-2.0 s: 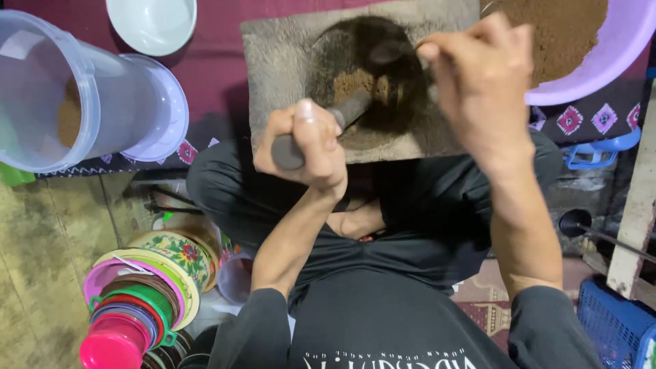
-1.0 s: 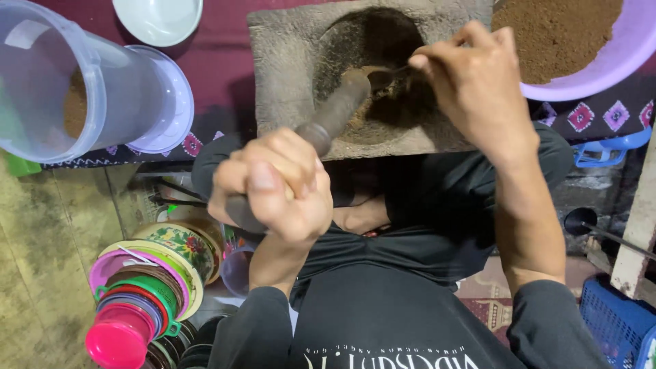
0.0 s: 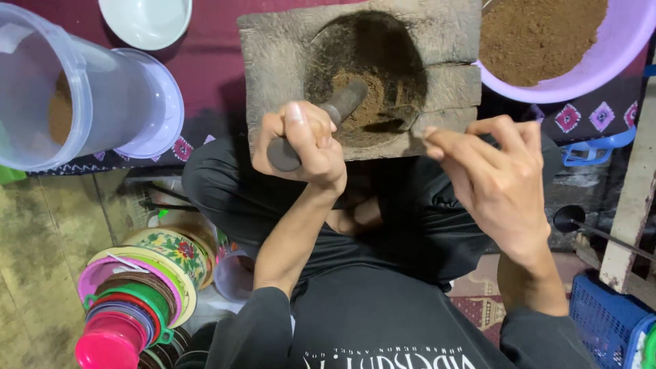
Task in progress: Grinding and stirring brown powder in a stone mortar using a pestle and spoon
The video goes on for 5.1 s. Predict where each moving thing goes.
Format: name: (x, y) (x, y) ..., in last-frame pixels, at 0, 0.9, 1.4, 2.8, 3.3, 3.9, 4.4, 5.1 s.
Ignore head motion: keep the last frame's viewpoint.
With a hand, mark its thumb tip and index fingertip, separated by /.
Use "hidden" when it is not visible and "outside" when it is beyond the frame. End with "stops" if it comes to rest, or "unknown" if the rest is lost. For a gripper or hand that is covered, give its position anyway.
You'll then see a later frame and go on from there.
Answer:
dark metal pestle: (326, 116) (333, 124) (311, 132) (280, 150) (246, 136) (257, 127) (263, 122) (261, 119)
metal spoon: (412, 127) (401, 56) (397, 97) (404, 73) (391, 98) (383, 115) (407, 85) (379, 97)
left hand: (291, 105)/(307, 140) (300, 116)/(313, 153) (254, 152)/(272, 179) (203, 176)/(220, 183) (127, 161)/(168, 184) (145, 158)/(180, 178) (149, 157)/(190, 169) (126, 171)/(182, 164)
right hand: (432, 141)/(426, 126) (409, 54)/(406, 52) (407, 83)/(415, 83) (418, 67)/(419, 63) (401, 92)/(405, 92) (389, 115)/(393, 118) (418, 83)/(421, 83) (381, 103)/(388, 97)

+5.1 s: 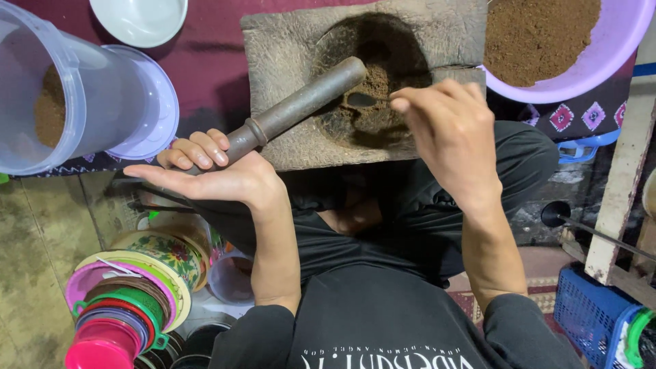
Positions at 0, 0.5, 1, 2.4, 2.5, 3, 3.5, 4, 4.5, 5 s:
dark metal pestle: (269, 124) (269, 126) (268, 124) (265, 130) (265, 125) (268, 128) (269, 124) (270, 124) (272, 133) (324, 117)
metal spoon: (387, 100) (375, 118) (381, 112) (383, 125) (390, 111) (405, 118) (426, 93) (421, 85) (432, 94) (478, 49)
left hand: (131, 180)/(189, 170) (135, 182)/(188, 174) (135, 181)/(189, 175) (133, 184)/(188, 178) (133, 182)/(188, 176) (133, 184)/(188, 177) (132, 182)/(188, 174) (133, 182)/(189, 174) (138, 179)/(200, 180) (309, 140)/(300, 155)
right hand: (390, 107)/(396, 101) (393, 107)/(392, 109) (397, 105)/(393, 105) (399, 112)/(399, 116) (402, 107)/(402, 111) (424, 101)/(421, 104) (460, 70)/(453, 79) (507, 57)/(476, 70) (527, 63)/(490, 74) (573, 88)/(537, 69)

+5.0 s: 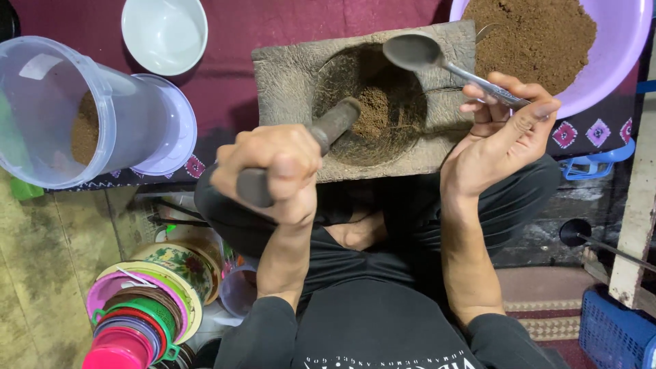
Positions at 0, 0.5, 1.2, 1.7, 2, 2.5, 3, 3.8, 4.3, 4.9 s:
dark metal pestle: (316, 136) (350, 131) (372, 138) (361, 138) (355, 142) (347, 146) (299, 157) (339, 138) (357, 137) (360, 142)
left hand: (302, 157)/(294, 169) (336, 116)/(333, 157) (369, 123)/(358, 160) (367, 126)/(354, 162) (343, 131)/(337, 167) (342, 138)/(336, 172) (224, 175)/(241, 190) (316, 133)/(318, 162) (360, 124)/(352, 159) (374, 127)/(352, 169)
right hand: (548, 108)/(518, 91) (519, 94)/(498, 78) (527, 104)/(495, 85) (521, 102)/(489, 85) (519, 104)/(488, 88) (510, 101)/(481, 89) (518, 103)/(488, 87) (520, 105)/(488, 91) stops

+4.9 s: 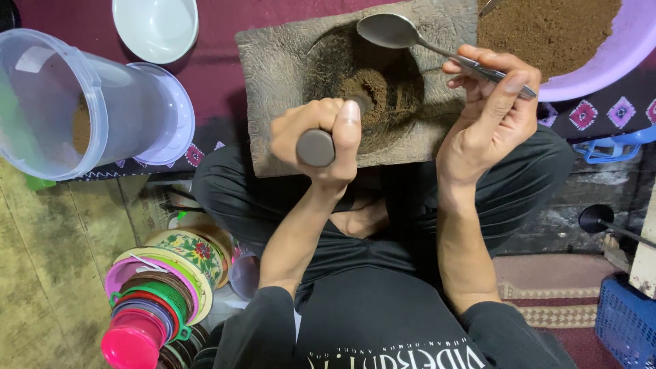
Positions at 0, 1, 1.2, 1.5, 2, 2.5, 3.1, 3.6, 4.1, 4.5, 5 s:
dark metal pestle: (337, 123) (330, 122) (320, 136) (329, 132) (327, 132) (329, 124) (326, 129) (325, 127) (323, 127) (322, 119) (320, 128)
metal spoon: (446, 54) (439, 55) (436, 61) (437, 61) (434, 59) (431, 59) (427, 64) (425, 58) (422, 61) (416, 59) (413, 63)
left hand: (350, 106)/(330, 153) (342, 101)/(325, 143) (328, 127)/(305, 170) (353, 107)/(333, 149) (337, 121)/(315, 163) (342, 102)/(323, 144) (340, 107)/(325, 147) (338, 118)/(313, 158) (330, 107)/(318, 147) (330, 107)/(317, 145) (321, 115)/(312, 152)
right hand: (519, 78)/(485, 66) (512, 78)/(476, 66) (510, 81)/(478, 68) (509, 79)/(476, 67) (507, 77)/(474, 66) (501, 77)/(470, 67) (495, 76)/(466, 66) (491, 74)/(464, 66) (488, 76)/(459, 67) (479, 71)/(455, 66) (478, 72)/(452, 68)

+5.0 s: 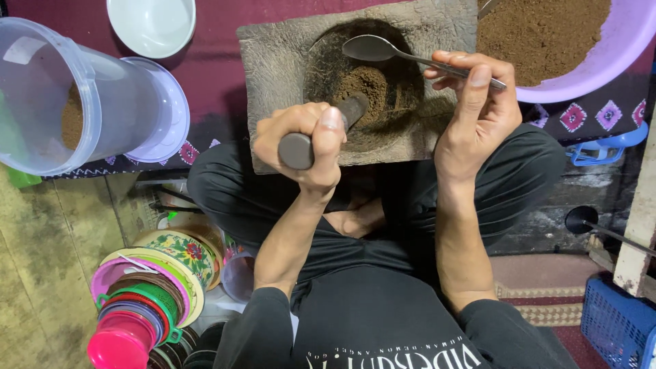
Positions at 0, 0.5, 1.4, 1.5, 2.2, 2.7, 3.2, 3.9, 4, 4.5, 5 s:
dark metal pestle: (330, 124) (327, 118) (333, 129) (335, 135) (331, 130) (327, 152) (302, 151) (303, 154) (303, 155) (302, 138) (278, 95)
metal spoon: (422, 62) (420, 60) (422, 62) (422, 63) (421, 70) (428, 74) (415, 79) (405, 80) (406, 82) (399, 87) (384, 78)
left hand: (333, 110)/(321, 148) (321, 105)/(317, 140) (337, 115)/(325, 154) (340, 127)/(321, 167) (337, 97)/(332, 130) (319, 109)/(316, 138) (268, 108)/(276, 140) (268, 110)/(279, 143) (267, 110)/(279, 144) (268, 102)/(274, 140) (244, 58)/(251, 103)
right hand: (487, 72)/(459, 67) (480, 69)/(456, 66) (483, 71)/(457, 66) (485, 71)/(458, 66) (484, 70)/(455, 63) (491, 80)/(466, 67) (479, 77)/(449, 70) (466, 72)/(442, 67) (467, 73)/(441, 69) (447, 78)/(423, 71) (398, 82)/(395, 80)

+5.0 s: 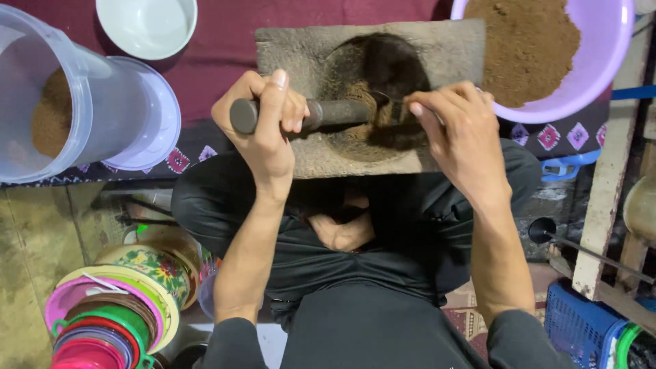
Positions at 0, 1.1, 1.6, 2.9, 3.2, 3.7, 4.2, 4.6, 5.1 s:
dark metal pestle: (313, 114) (312, 100) (309, 101) (352, 130) (347, 113) (362, 137) (352, 153) (360, 127) (364, 135)
metal spoon: (400, 100) (419, 108) (387, 123) (459, 122) (394, 136) (436, 77) (401, 126) (404, 162) (429, 74)
left hand: (283, 76)/(282, 121) (285, 87)/(272, 118) (284, 88)/(272, 119) (351, 121)/(329, 163) (337, 95)/(328, 130) (373, 124)/(349, 162) (348, 161)/(325, 204) (360, 104)/(350, 142) (376, 145)/(356, 189)
right hand: (414, 105)/(409, 102) (442, 99)/(437, 107) (403, 116)/(402, 116) (490, 124)/(481, 123) (407, 136)/(412, 131) (465, 60)/(459, 69) (411, 133)/(412, 124) (417, 165)/(421, 158) (447, 75)/(447, 73)

